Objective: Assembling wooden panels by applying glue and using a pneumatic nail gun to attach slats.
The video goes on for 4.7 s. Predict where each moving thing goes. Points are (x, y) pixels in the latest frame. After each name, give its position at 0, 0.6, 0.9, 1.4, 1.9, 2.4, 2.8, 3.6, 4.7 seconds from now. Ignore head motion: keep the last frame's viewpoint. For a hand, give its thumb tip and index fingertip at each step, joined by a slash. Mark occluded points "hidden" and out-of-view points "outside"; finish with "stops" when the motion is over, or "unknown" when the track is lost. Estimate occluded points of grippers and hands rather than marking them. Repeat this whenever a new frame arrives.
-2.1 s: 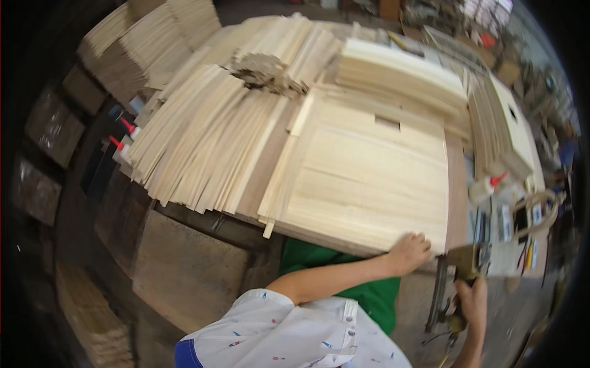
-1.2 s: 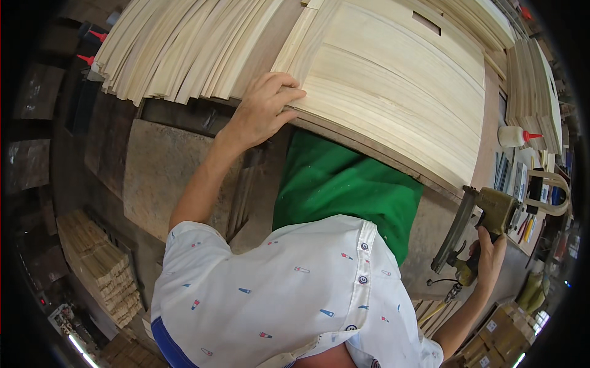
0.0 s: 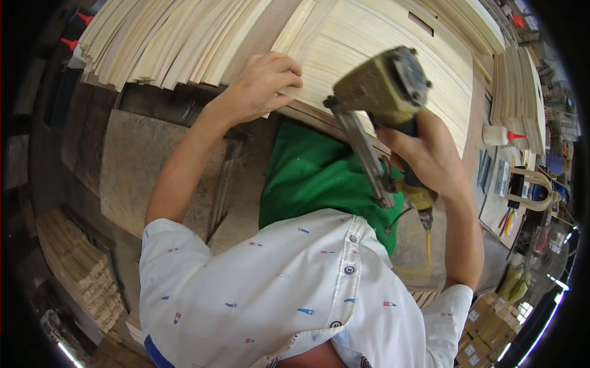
pneumatic nail gun: (387, 115) (362, 98) (407, 126) (463, 178) (493, 201) hidden hidden (475, 178) (480, 180)
left hand: (288, 97)/(295, 85) (289, 94)/(295, 83) (289, 96)/(296, 85) (281, 98)/(289, 82) (266, 93)/(279, 81) (290, 102)/(297, 93) (297, 99)/(303, 90) (265, 85)/(277, 80) (283, 70)/(289, 62)
right hand: (387, 132)/(393, 131) (360, 114)/(369, 108) (410, 147)/(413, 141) (456, 190)/(459, 193) (495, 203)/(492, 205) (459, 96)/(451, 96) (477, 169)/(482, 172) (473, 184)/(478, 182) (516, 132)/(516, 127)

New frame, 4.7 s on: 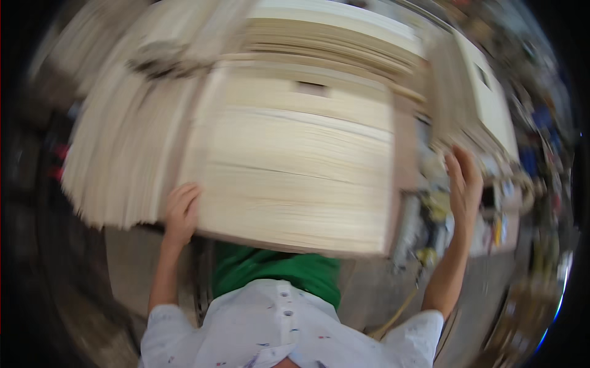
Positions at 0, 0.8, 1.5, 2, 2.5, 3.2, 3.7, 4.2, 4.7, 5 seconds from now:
narrow wooden slat: hidden (227, 27) (219, 49) (384, 157) (394, 163) (391, 170) (388, 184) (389, 167) stops
left hand: (194, 200)/(196, 192) (217, 59)/(219, 55) (208, 114)/(214, 100) (340, 260)/(352, 238) (331, 248)/(343, 238) (325, 262)/(337, 252) (328, 257)/(341, 248) (392, 168)/(396, 156) (397, 150)/(394, 139) (397, 147)/(394, 139)
right hand: (450, 156)/(452, 147) (402, 232)/(403, 225) (328, 202)/(328, 189) (362, 220)/(379, 203) (388, 219)/(404, 205) (386, 214)/(401, 200) (378, 211)/(393, 199) (377, 213)/(393, 198) (431, 213)/(440, 208) (430, 221)/(430, 218)

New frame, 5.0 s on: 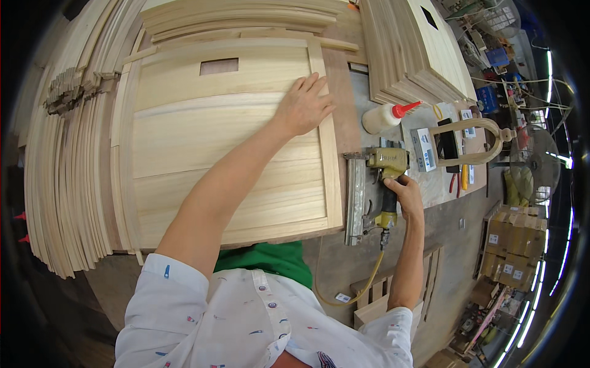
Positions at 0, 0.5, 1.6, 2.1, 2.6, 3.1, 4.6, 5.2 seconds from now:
pneumatic nail gun: (385, 177) (401, 151) (350, 46) (393, 213) (383, 241) (378, 239) (378, 112) (347, 60)
narrow wooden slat: (328, 133) (331, 132) (332, 137) (331, 164) (327, 158) (326, 146) (330, 135) (330, 135)
left hand: (333, 107)/(330, 99) (332, 107)/(329, 100) (333, 110)/(332, 102) (328, 162)/(336, 155) (320, 224)/(334, 210) (321, 219)/(341, 206) (323, 204)/(332, 179) (322, 199)/(331, 178)
right hand: (386, 180)/(386, 176) (397, 155)/(397, 159) (341, 41)/(347, 49) (391, 224)/(394, 225) (378, 257)/(384, 256) (373, 256)/(381, 257) (372, 113)/(374, 118) (341, 54)/(346, 63)

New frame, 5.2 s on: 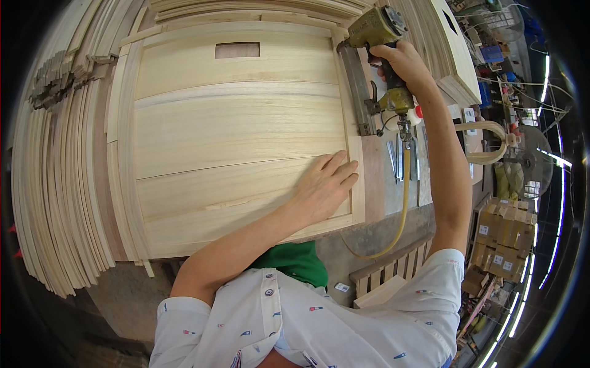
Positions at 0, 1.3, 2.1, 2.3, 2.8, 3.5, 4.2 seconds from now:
pneumatic nail gun: (376, 55) (400, 136) (403, 193) (405, 209) (423, 213) (404, 158) (409, 173)
left hand: (343, 194)/(354, 174) (341, 186)/(345, 179) (332, 150)/(333, 144) (332, 148)/(333, 141) (316, 156)/(316, 150) (224, 245)/(213, 229) (226, 241)/(217, 229)
right hand: (372, 49)/(374, 58) (398, 133)/(396, 138) (397, 198)/(400, 201) (399, 213)/(401, 215) (418, 213)/(419, 210) (413, 153)/(409, 152) (366, 192)/(374, 175)

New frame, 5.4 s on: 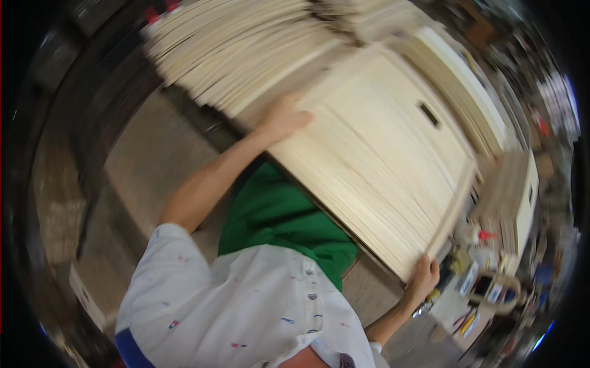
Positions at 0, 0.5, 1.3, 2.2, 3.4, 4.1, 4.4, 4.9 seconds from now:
assembled wooden panel with handle slot: (378, 161) (177, 150) (170, 187) (171, 181) (240, 133) stops
narrow wooden slat: (456, 212) (239, 97) (201, 147) (207, 139) stops
wooden board with rectangular slot: (528, 198) (528, 198) (528, 198) (528, 198) (525, 194) (549, 154) (477, 115) (418, 119)
left hand: (310, 116)/(303, 102) (122, 216)/(118, 219) (150, 245)/(148, 249) (152, 232)/(146, 229) (335, 202)/(342, 196) (475, 223)/(461, 233) (379, 217)/(352, 219) (287, 190)/(292, 185)
right hand: (423, 257)/(423, 254) (263, 166)/(273, 144) (221, 179)/(231, 166) (233, 194)/(235, 190) (521, 191)/(528, 196) (541, 184)/(547, 181) (483, 174)/(492, 149) (427, 160)/(430, 143)

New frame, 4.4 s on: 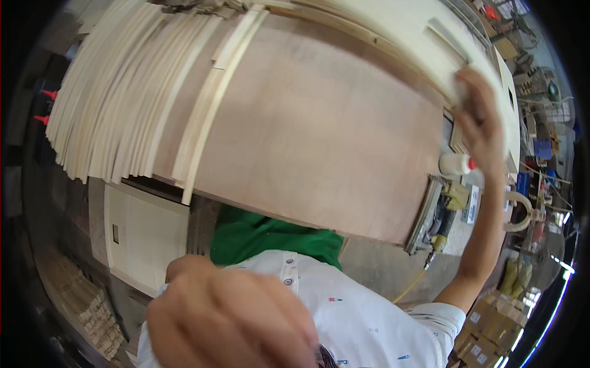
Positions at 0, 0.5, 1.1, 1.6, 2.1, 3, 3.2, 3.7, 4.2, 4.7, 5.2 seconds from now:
wooden board with rectangular slot: (424, 37) (349, 61) (342, 58) (348, 59) stops
plain pale wooden board: outside outside outside outside outside outside outside (351, 66) (335, 115) (312, 173) (307, 183)
plain pale wooden board: hidden hidden hidden hidden hidden hidden hidden hidden (343, 80) (328, 110) (328, 110)
left hand: (275, 343)/(255, 337) (235, 219)/(238, 210) (260, 155)/(262, 138) (263, 59)/(259, 47) (255, 57)/(254, 46) outside outside (239, 64)/(235, 55) (244, 93)/(230, 87) (212, 162)/(200, 146) (216, 171)/(205, 153)
right hand: (455, 106)/(458, 74) (379, 102)/(374, 81) (375, 99)/(386, 80) (408, 117)/(422, 111) (401, 117)/(417, 111) (459, 57)/(459, 65) (464, 57)/(463, 64) (448, 144)/(445, 140) (417, 165)/(414, 165) (405, 219)/(411, 212) (395, 227)/(405, 220)

